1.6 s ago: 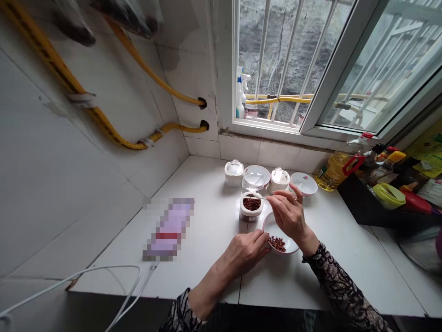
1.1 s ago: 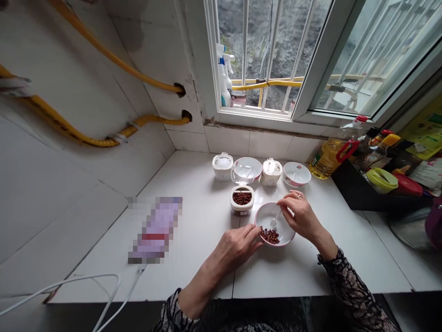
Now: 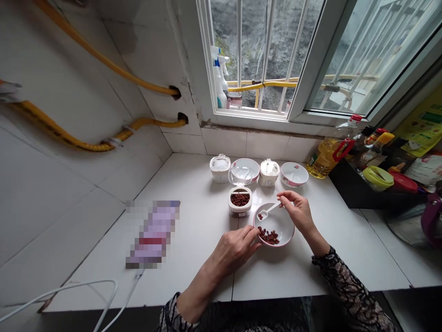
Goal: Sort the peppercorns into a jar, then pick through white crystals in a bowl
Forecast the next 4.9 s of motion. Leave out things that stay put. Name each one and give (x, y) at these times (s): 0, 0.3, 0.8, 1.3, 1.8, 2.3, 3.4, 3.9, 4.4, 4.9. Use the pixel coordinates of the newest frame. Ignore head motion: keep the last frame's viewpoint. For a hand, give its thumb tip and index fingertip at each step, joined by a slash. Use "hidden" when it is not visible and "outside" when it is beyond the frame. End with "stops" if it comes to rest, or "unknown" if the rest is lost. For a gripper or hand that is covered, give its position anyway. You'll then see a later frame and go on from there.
small white plastic spoon: (269, 209) (251, 189) (267, 202) (268, 221) (271, 216) (265, 199) (266, 220) (271, 215) (265, 194) (254, 192)
right hand: (279, 196)/(276, 197) (265, 183)/(257, 184) (281, 192)/(274, 192) (273, 208)/(268, 210) (279, 202)/(275, 203) (275, 187)/(273, 189) (271, 206)/(267, 209) (279, 201)/(276, 202) (277, 185)/(275, 186) (272, 187)/(265, 188)

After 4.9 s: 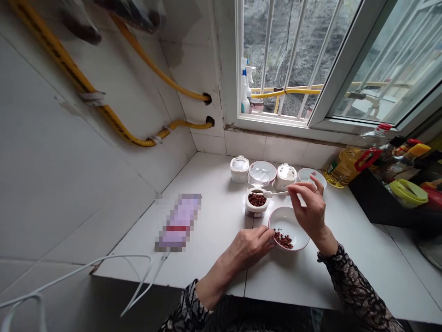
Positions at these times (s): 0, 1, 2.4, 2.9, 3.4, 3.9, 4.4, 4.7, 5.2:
small white plastic spoon: (274, 194) (287, 220) (285, 205) (271, 195) (293, 211) (287, 224) (284, 228) (291, 226) (283, 198)
right hand: (291, 191)/(284, 191) (294, 210)/(289, 210) (296, 196)/(293, 199) (284, 198)/(275, 198) (303, 208)/(296, 208) (296, 216)/(291, 220) (293, 219)/(289, 224) (302, 216)/(297, 220) (296, 191)/(291, 192)

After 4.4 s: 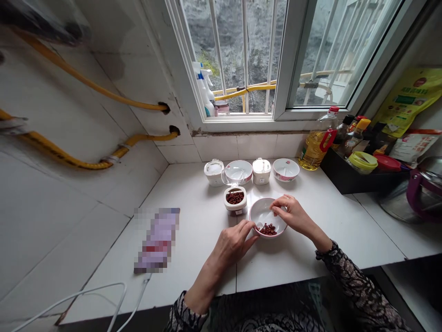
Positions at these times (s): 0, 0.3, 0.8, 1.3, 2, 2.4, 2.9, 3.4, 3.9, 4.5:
small white plastic spoon: (264, 217) (270, 213) (256, 190) (244, 188) (274, 213) (269, 219) (272, 213) (268, 213) (269, 213) (271, 212)
right hand: (271, 207)/(269, 212) (278, 202)/(275, 207) (267, 179)/(263, 182) (256, 185)/(251, 188) (280, 203)/(275, 208) (273, 208)/(270, 214) (282, 202)/(278, 206) (276, 203)/(272, 207) (276, 205)/(272, 208) (280, 201)/(277, 205)

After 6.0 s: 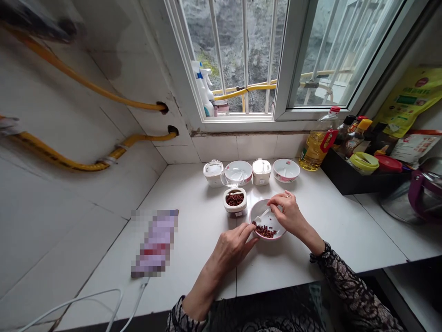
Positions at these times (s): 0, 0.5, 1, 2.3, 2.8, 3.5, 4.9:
small white plastic spoon: (263, 214) (266, 212) (267, 211) (233, 188) (233, 188) (232, 192) (274, 218)
right hand: (271, 205)/(266, 209) (275, 202)/(270, 206) (277, 201)/(272, 202) (246, 190)/(237, 198) (245, 187)/(237, 194) (244, 192)/(241, 200) (279, 206)/(272, 211)

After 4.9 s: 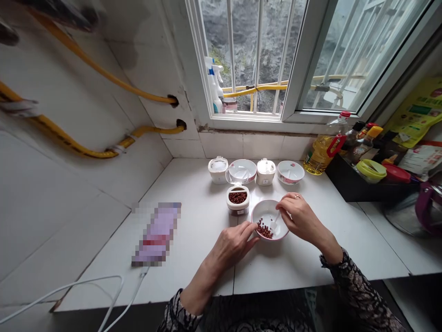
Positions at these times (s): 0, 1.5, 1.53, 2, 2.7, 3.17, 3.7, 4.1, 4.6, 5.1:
small white plastic spoon: (276, 219) (252, 186) (250, 187) (268, 199) (264, 214) (266, 212) (263, 197) (245, 192) (273, 208) (269, 215)
right hand: (281, 208)/(275, 213) (265, 184)/(259, 185) (264, 186)/(257, 187) (277, 191)/(272, 194) (271, 204)/(266, 208) (275, 201)/(269, 204) (275, 189)/(271, 189) (260, 196)/(248, 198) (280, 199)/(274, 202) (277, 203)/(272, 206)

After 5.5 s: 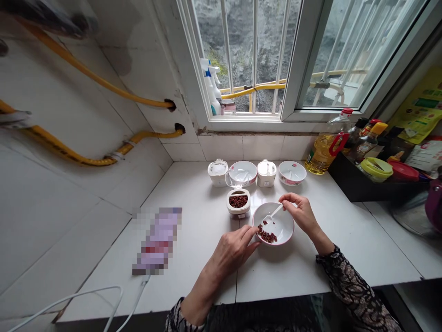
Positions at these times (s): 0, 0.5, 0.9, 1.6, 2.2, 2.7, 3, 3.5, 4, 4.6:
small white plastic spoon: (273, 213) (255, 191) (242, 193) (267, 219) (270, 217) (267, 218) (270, 218) (268, 220) (272, 215) (244, 192)
right hand: (283, 201)/(279, 204) (269, 184)/(264, 185) (260, 197)/(247, 199) (273, 208)/(267, 211) (279, 204)/(274, 206) (275, 208)/(269, 210) (277, 206)/(272, 208) (276, 207)/(272, 209) (281, 202)/(278, 204) (256, 189)/(247, 191)

